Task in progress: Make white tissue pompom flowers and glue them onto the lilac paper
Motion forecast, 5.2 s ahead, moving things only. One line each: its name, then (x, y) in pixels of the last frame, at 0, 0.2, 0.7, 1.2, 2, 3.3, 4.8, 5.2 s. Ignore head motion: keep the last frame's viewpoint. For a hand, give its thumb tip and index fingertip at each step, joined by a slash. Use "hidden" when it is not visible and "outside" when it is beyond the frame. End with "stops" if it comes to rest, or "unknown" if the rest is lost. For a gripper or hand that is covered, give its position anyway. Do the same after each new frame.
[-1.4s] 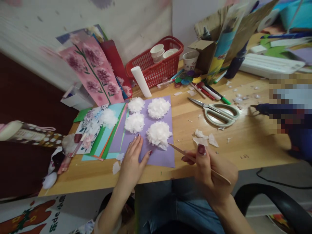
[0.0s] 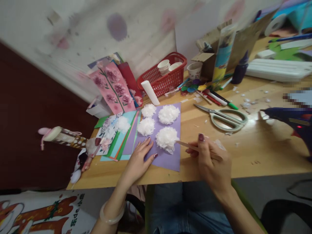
wooden craft stick: (199, 150) (209, 151) (216, 153) (216, 152) (216, 154) (214, 155) (217, 156) (208, 153)
small white tissue piece: hidden hidden hidden hidden hidden (127, 135) (125, 133) (161, 162)
left hand: (151, 152)/(152, 143) (116, 129)/(118, 126) (114, 120)/(119, 115) (120, 115)/(118, 112) (120, 114)/(119, 114) (122, 139)/(125, 133) (120, 132)/(117, 133) (155, 157)/(152, 158)
right hand: (200, 136)/(190, 147) (220, 134)/(199, 145) (225, 134)/(205, 147) (223, 136)/(205, 147) (225, 136)/(204, 148) (222, 138)/(204, 150) (223, 137)/(206, 150) (215, 137)/(197, 149)

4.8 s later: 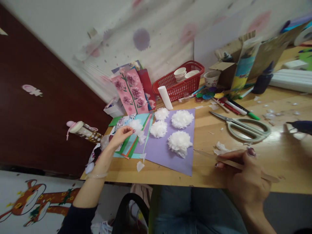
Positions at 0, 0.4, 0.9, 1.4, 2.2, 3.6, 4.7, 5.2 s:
wooden craft stick: (235, 164) (225, 160) (222, 160) (213, 156) (207, 154) (216, 158) (221, 153) (232, 157)
small white tissue piece: (138, 133) (174, 164) (189, 151) hidden hidden hidden hidden hidden
left hand: (135, 131)/(132, 132) (169, 158)/(165, 159) (185, 144)/(183, 146) (167, 156)/(163, 139) (168, 156)/(164, 141) (175, 162)/(166, 148) (168, 165)/(168, 151) (149, 148)/(151, 145)
right hand: (243, 146)/(222, 158) (234, 144)/(213, 156) (227, 145)/(209, 156) (211, 145)/(203, 157) (203, 141)/(197, 154) (221, 139)/(210, 153) (224, 138)/(212, 149) (244, 139)/(223, 152)

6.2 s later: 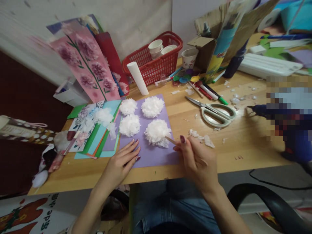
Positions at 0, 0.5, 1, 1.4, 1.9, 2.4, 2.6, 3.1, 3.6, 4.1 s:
wooden craft stick: (183, 149) (191, 148) (189, 146) (202, 149) (208, 151) (211, 153) (213, 163) (191, 153) (183, 153) (195, 152)
small white tissue piece: hidden hidden hidden hidden (111, 132) (112, 141) (143, 155) (162, 144) hidden hidden
left hand: (137, 157)/(143, 149) (136, 157)/(143, 149) (136, 157)/(143, 149) (102, 132)/(102, 131) (108, 135)/(107, 137) (113, 138)/(108, 141) (142, 152)/(138, 154) (153, 142)/(153, 137) (151, 150)/(147, 136) (150, 150)/(146, 136)
right hand: (182, 140)/(177, 151) (190, 135)/(181, 148) (185, 134)/(178, 147) (207, 131)/(188, 141) (210, 133)/(193, 142) (216, 134)/(198, 146) (228, 141)/(202, 159) (190, 141)/(183, 155) (178, 145)/(177, 156) (201, 139)/(186, 148)

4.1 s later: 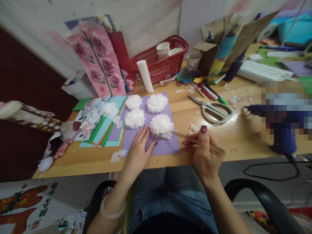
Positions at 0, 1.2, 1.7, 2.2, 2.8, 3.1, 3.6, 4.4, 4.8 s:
wooden craft stick: (196, 141) (204, 146) (193, 142) (189, 147) (177, 143) (185, 137) (182, 146) (182, 144) (181, 143)
small white tissue piece: hidden (120, 124) (147, 144) (165, 136) hidden hidden hidden hidden hidden
left hand: (153, 142)/(150, 129) (117, 124)/(116, 125) (142, 138)/(140, 141) (162, 130)/(162, 132) (157, 141)/(151, 127) stops
right hand: (201, 129)/(187, 138) (208, 133)/(190, 139) (194, 130)/(184, 139) (191, 137)/(180, 146) (174, 133)/(172, 146) (184, 125)/(177, 137) (185, 132)/(176, 143) (181, 134)/(176, 139) (183, 133)/(177, 138)

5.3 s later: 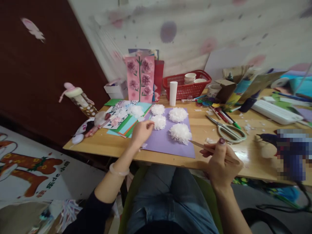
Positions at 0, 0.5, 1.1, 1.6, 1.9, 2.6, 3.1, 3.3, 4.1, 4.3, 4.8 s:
wooden craft stick: (214, 151) (210, 152) (204, 152) (200, 150) (197, 147) (194, 147) (200, 147) (199, 147) (197, 147) (194, 147) (199, 141)
small white tissue piece: hidden hidden (141, 118) (142, 118) (170, 141) (174, 143) (173, 143) (177, 142) (178, 140) hidden hidden
left hand: (151, 126)/(153, 124) (140, 116)/(137, 115) (139, 115)/(138, 115) (144, 116)/(140, 117) (166, 140)/(163, 137) (171, 142)/(168, 143) (168, 143)/(167, 143) (170, 142)/(171, 142) (173, 137)/(173, 132) (170, 139)/(168, 130) (171, 139)/(170, 135)
right hand: (219, 138)/(205, 146) (216, 139)/(202, 148) (208, 139)/(196, 148) (205, 139)/(194, 148) (200, 138)/(191, 146) (197, 139)/(189, 147) (202, 140)/(193, 147) (203, 139)/(194, 146) (201, 140)/(192, 148) (194, 138)/(189, 149) (206, 130)/(193, 139)

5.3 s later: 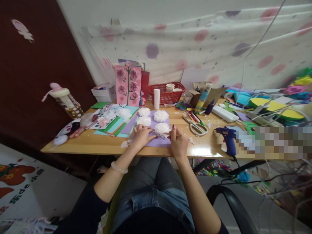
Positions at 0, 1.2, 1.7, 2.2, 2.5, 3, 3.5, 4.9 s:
wooden craft stick: (173, 135) (196, 119) (190, 123) (193, 121) (193, 129) (203, 127) (198, 123) (177, 118)
bunch of white tissue scraps: (189, 138) (189, 138) (187, 138) (192, 138) (192, 139) (195, 134) (187, 142) hidden
pair of white tissue scraps: (126, 144) (126, 144) (126, 144) (131, 145) (134, 140) (140, 129) hidden hidden
left hand: (155, 136)/(154, 133) (147, 131)/(152, 127) unknown
right hand: (174, 126)/(169, 134) (199, 126)/(197, 125) (186, 137)/(189, 136) (192, 135)/(192, 135) (193, 138)/(192, 139) (199, 131)/(200, 134) (193, 141)/(193, 142) (197, 136)/(196, 135)

